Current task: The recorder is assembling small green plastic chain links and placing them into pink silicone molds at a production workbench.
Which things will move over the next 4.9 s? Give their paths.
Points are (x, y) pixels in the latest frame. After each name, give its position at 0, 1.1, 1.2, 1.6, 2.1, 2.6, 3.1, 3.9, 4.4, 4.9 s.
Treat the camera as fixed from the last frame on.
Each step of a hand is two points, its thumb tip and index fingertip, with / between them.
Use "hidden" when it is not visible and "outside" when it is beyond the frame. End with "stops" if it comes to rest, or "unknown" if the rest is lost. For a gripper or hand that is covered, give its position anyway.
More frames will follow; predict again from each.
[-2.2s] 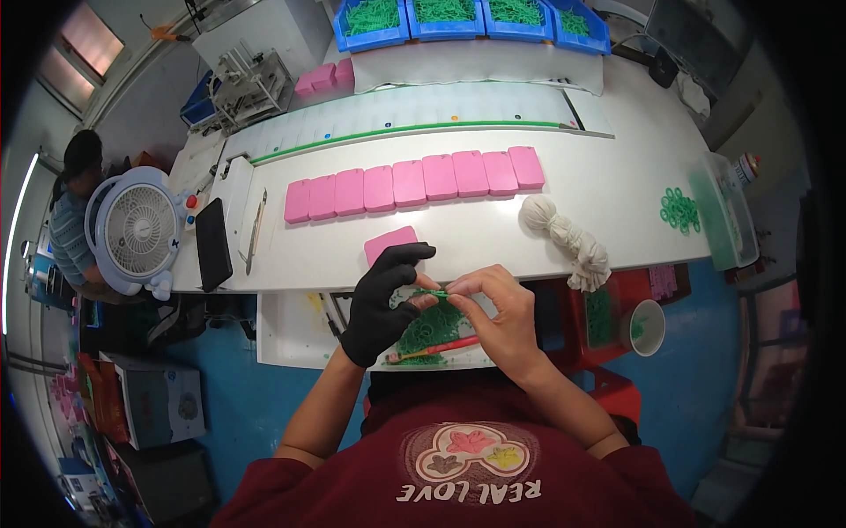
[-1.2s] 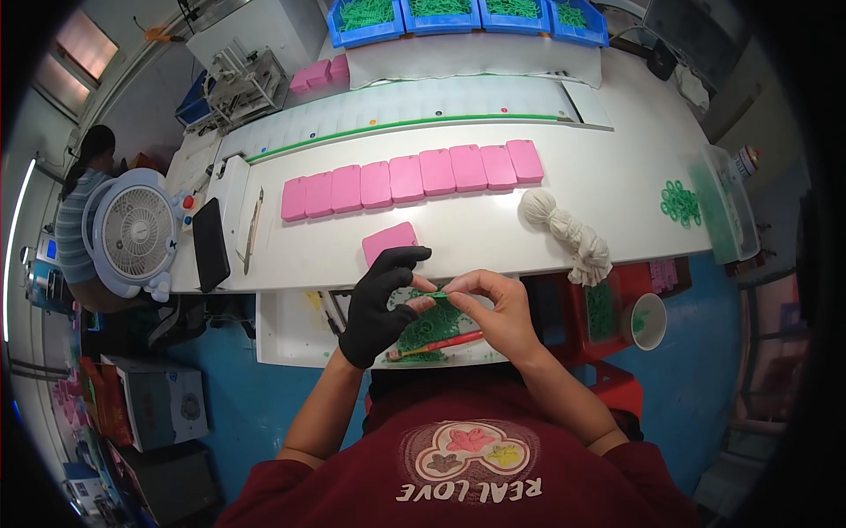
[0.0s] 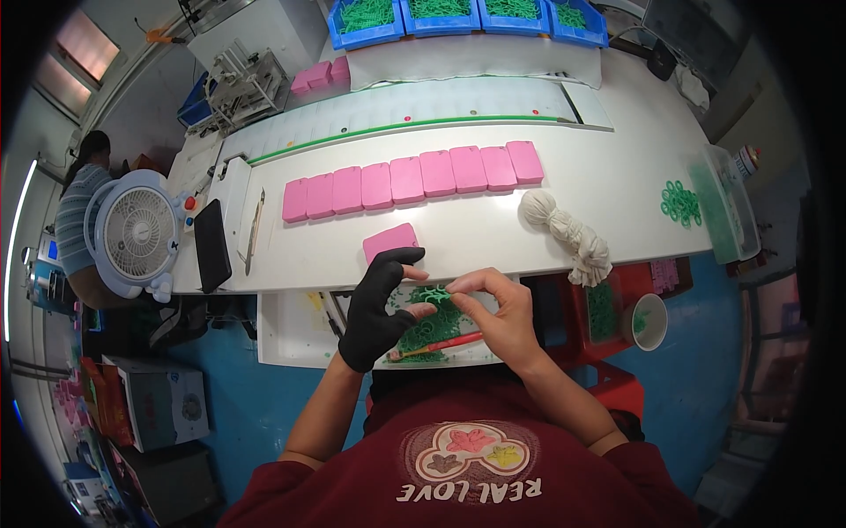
pink silicone mold: (389, 242) (389, 242) (389, 242) (389, 242) (389, 242) (389, 242) (389, 242) (381, 246) (411, 241) (409, 242)
knotted white cloth pouch: (568, 234) (568, 234) (568, 234) (568, 234) (568, 234) (568, 234) (568, 234) (568, 234) (549, 228) (458, 219)
small green molded piece: (436, 293) (439, 298) (439, 298) (435, 292) (436, 301) (433, 303) (481, 305) hidden hidden hidden
left hand: (432, 312)/(426, 284) (429, 308)/(422, 296) (430, 310)/(422, 295) (437, 321)/(425, 276) (432, 311)/(425, 297) (431, 315)/(424, 301) (382, 295)/(367, 262) (367, 269)/(364, 227) (417, 263)/(387, 229) (424, 262)/(398, 234)

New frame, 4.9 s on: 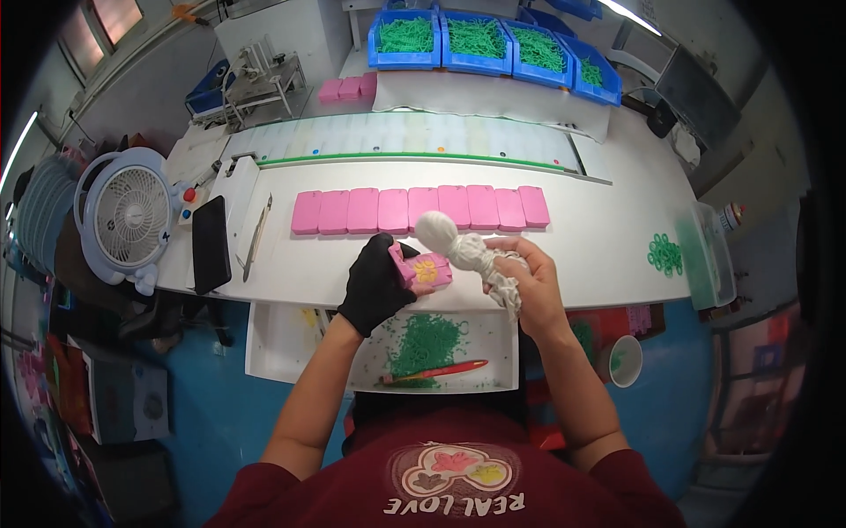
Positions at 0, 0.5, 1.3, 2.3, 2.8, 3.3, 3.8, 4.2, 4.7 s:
pink silicone mold: (422, 271) (420, 258) (454, 290) (452, 137) (519, 141) (499, 135) (453, 129) stops
pink silicone mold: (534, 206) (534, 206) (534, 206) (534, 206) (534, 206) (534, 206) (531, 217) (434, 306) (455, 294)
knotted white cloth pouch: (472, 255) (596, 254) (597, 265) stops
left hand: (430, 291)/(408, 262) (442, 284)/(407, 231) (437, 280)/(451, 270) (457, 155)/(457, 122) (523, 159)/(521, 128) (514, 159)/(494, 117) (544, 257)/(536, 196) (442, 335)/(445, 283) (452, 312)/(445, 293)
right hand: (491, 271)/(479, 257) (596, 273)/(603, 255) (447, 303)/(458, 280) (543, 274)/(542, 270) (535, 278)/(539, 273) (539, 274)/(541, 271) (547, 280)/(545, 277) (465, 304)/(440, 304) (459, 304)/(451, 287)

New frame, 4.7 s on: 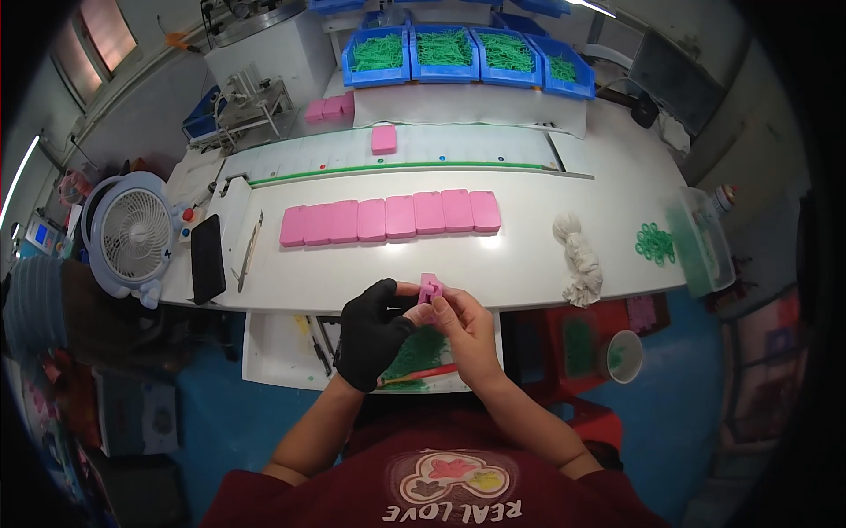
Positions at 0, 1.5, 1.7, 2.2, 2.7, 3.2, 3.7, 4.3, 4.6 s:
pink silicone mold: (431, 292) (416, 316) (415, 326) (402, 334) (387, 315) (389, 317) (392, 317) (340, 302) (348, 310)
small green molded piece: hidden (424, 316) (426, 324) (410, 334) (402, 323) (404, 318) (406, 316) (417, 316) (419, 319)
left hand: (427, 309)/(420, 292) (436, 350)/(403, 292) (430, 355)/(400, 302) (423, 370)/(389, 307) (366, 319)/(399, 300) (397, 336)/(395, 296) (409, 331)/(400, 290) (350, 294)/(382, 298) (363, 308)/(389, 309)
right hand: (434, 301)/(429, 286) (436, 317)/(433, 318) (431, 326)/(431, 326) (419, 325)/(412, 325) (422, 319)/(419, 313) (414, 325)/(412, 326) (414, 322)/(412, 324) (435, 322)/(435, 318) (434, 327)/(437, 323)

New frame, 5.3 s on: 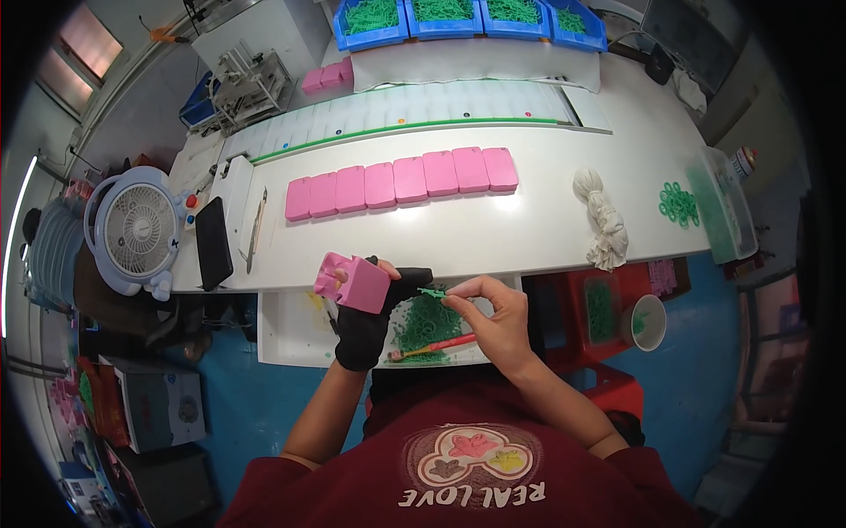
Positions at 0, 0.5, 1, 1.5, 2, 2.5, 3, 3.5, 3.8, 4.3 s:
pink silicone mold: (352, 282) (376, 250) (371, 254) (371, 254) (371, 254) (371, 254) (371, 254) (380, 254) (391, 254) (396, 259)
small green molded piece: (434, 293) (441, 294) (435, 315) (436, 319) (434, 319) (436, 318) (453, 297) (626, 93) (498, 9) hidden
left hand: (343, 271)/(395, 277) (396, 257)/(367, 233) (429, 326)/(423, 304) (425, 327)/(419, 314) (424, 327)/(418, 311) (433, 331)/(425, 314) (426, 314)/(411, 290) (391, 278)/(370, 232) (404, 277)/(386, 241) (404, 273)/(389, 244)
right hand: (451, 300)/(453, 295) (457, 299)/(455, 297) (453, 316)/(449, 314) (449, 318)/(447, 317) (450, 319)/(449, 315) (456, 318)/(456, 313) (479, 300)/(482, 292) (638, 103)/(639, 103) (505, 12)/(509, 12) outside

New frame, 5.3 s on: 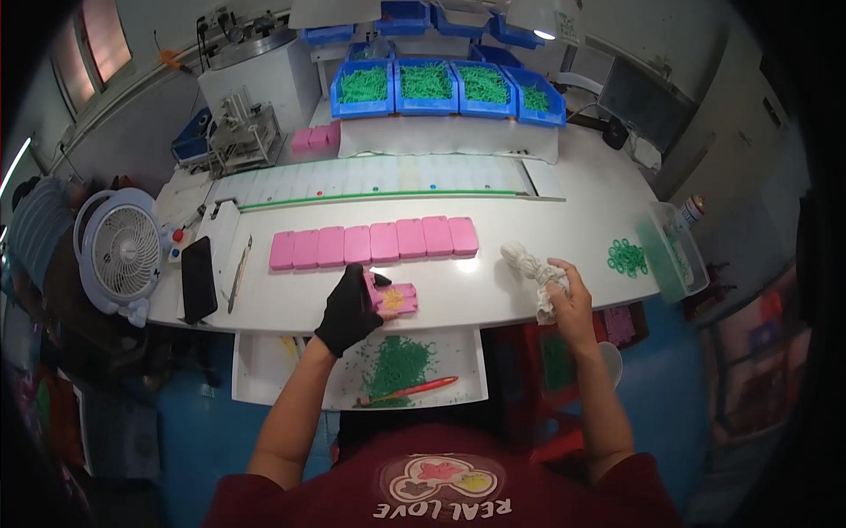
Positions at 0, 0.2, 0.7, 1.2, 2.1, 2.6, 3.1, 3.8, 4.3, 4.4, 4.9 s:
pink silicone mold: (393, 298) (386, 300) (383, 294) (410, 303) (413, 244) (399, 171) (385, 174) (301, 182) (248, 184) stops
knotted white cloth pouch: (535, 273) (469, 276) (481, 287) (531, 277) stops
left hand: (393, 317)/(373, 283) (392, 317)/(374, 287) (391, 315)/(367, 286) (391, 282)/(410, 282) (414, 279)/(418, 224) (400, 194)/(396, 161) (386, 193)/(380, 161) (302, 201)/(300, 169) (427, 244)/(423, 207) (439, 248)/(433, 203) (307, 160)/(296, 142)
right hand: (540, 290)/(545, 263) (501, 280)/(481, 271) (500, 293)/(495, 277) (442, 316)/(455, 288) (460, 296)/(452, 293) (483, 300)/(483, 298) (481, 300)/(483, 297) (485, 297)/(488, 296) (482, 293)/(483, 291) (479, 289)/(480, 288) (490, 303)/(492, 304)

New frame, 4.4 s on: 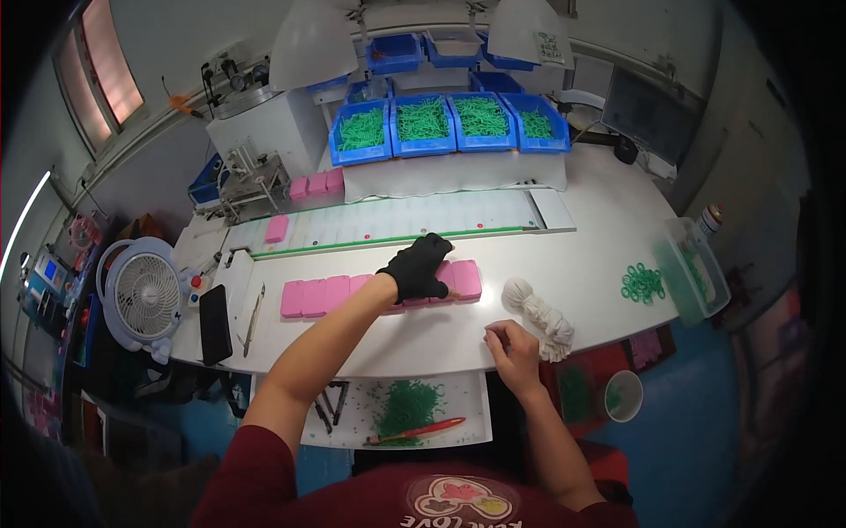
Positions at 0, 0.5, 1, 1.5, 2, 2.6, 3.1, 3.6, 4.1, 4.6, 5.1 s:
pink silicone mold: (467, 279) (467, 279) (467, 279) (467, 279) (480, 288) (411, 396) (430, 370) (441, 372) (423, 392) (409, 394) (409, 406)
pink silicone mold: (299, 187) (307, 187) (316, 189) (326, 191) (339, 193) stops
left hand: (455, 295)/(450, 250) (329, 206)/(318, 187) (333, 202)/(330, 181) (340, 197)/(332, 185) (483, 309)/(481, 259) (418, 417)/(417, 373) (426, 387)/(422, 370) (434, 386)/(434, 371) (438, 410)/(418, 371) (427, 417)/(400, 375) (421, 424)/(400, 387)
right hand: (494, 336)/(495, 334) (506, 349)/(508, 349) (519, 347)/(519, 349) (505, 343)/(506, 343) (495, 363)/(493, 359) (424, 383)/(408, 387) (434, 378)/(428, 365) (442, 376)/(442, 361) (442, 375)/(422, 374) (429, 392)/(428, 396) (422, 401)/(424, 405)

